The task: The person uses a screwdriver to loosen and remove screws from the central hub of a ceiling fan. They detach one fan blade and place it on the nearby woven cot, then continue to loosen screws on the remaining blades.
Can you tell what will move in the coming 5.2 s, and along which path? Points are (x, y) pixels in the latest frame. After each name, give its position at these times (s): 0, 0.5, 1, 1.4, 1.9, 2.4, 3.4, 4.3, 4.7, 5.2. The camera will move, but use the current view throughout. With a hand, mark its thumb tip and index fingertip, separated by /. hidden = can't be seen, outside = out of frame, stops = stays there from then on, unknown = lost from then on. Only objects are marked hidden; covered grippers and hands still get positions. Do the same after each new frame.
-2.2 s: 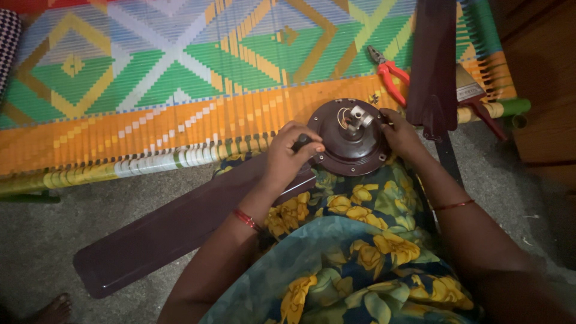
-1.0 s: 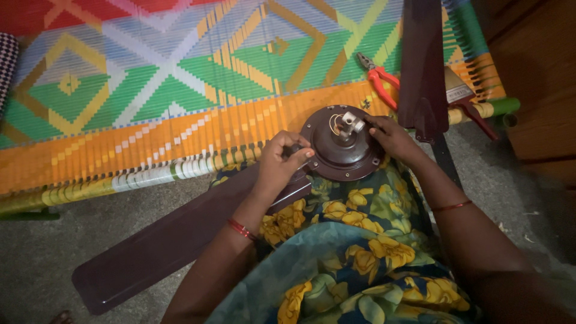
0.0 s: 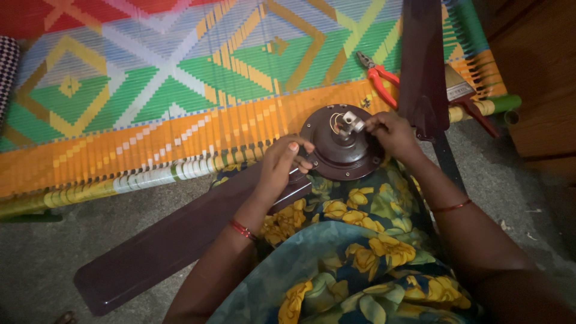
black-handled screwdriver: (301, 155) (298, 150) (300, 150) (302, 147) (292, 147) (288, 148) (291, 144) stops
left hand: (294, 142)/(309, 145) (296, 140)/(300, 136) (298, 145)/(301, 127) (291, 143)/(296, 121) (304, 146)/(292, 142) (307, 149)/(299, 140) (287, 138)/(288, 131) (290, 139)/(293, 120) (289, 136)/(296, 124) (292, 136)/(297, 129)
right hand: (371, 127)/(368, 123) (375, 132)/(368, 131) (369, 131)/(365, 116) (370, 134)/(363, 110) (368, 135)/(360, 115) (371, 125)/(364, 109) (370, 134)/(357, 117) stops

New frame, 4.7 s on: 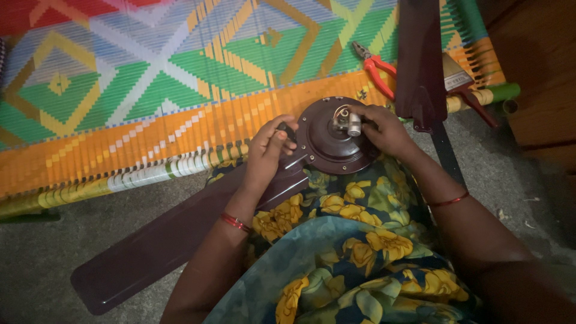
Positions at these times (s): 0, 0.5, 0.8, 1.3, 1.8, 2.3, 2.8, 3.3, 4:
left hand: (283, 129)/(291, 116) (286, 128)/(291, 122) (286, 128)/(291, 121) (288, 129)/(291, 120) (289, 129)/(292, 120) (291, 128)/(293, 121) (292, 131)/(292, 121) (302, 129)/(281, 134) (289, 137)/(295, 112)

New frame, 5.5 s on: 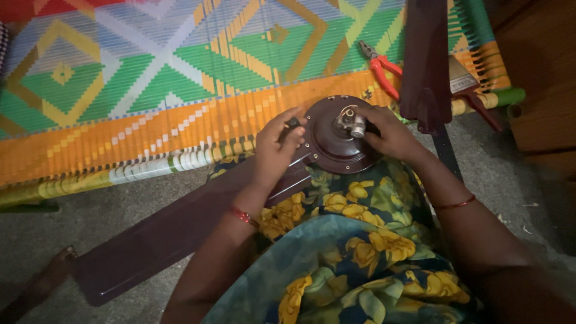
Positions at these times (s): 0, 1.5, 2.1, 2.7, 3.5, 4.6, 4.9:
left hand: (300, 130)/(298, 109) (311, 130)/(287, 123) (298, 131)/(298, 106) (309, 132)/(293, 127) (297, 130)/(295, 103) (304, 133)/(303, 104) (295, 132)/(305, 113)

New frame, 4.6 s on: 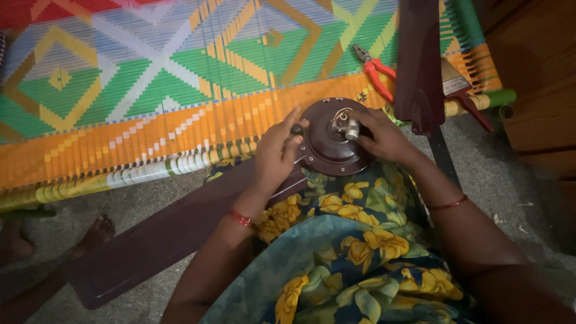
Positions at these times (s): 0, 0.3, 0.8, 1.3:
left hand: (300, 136)/(298, 108) (291, 136)/(301, 117) (302, 134)/(296, 121) (309, 136)/(288, 139)

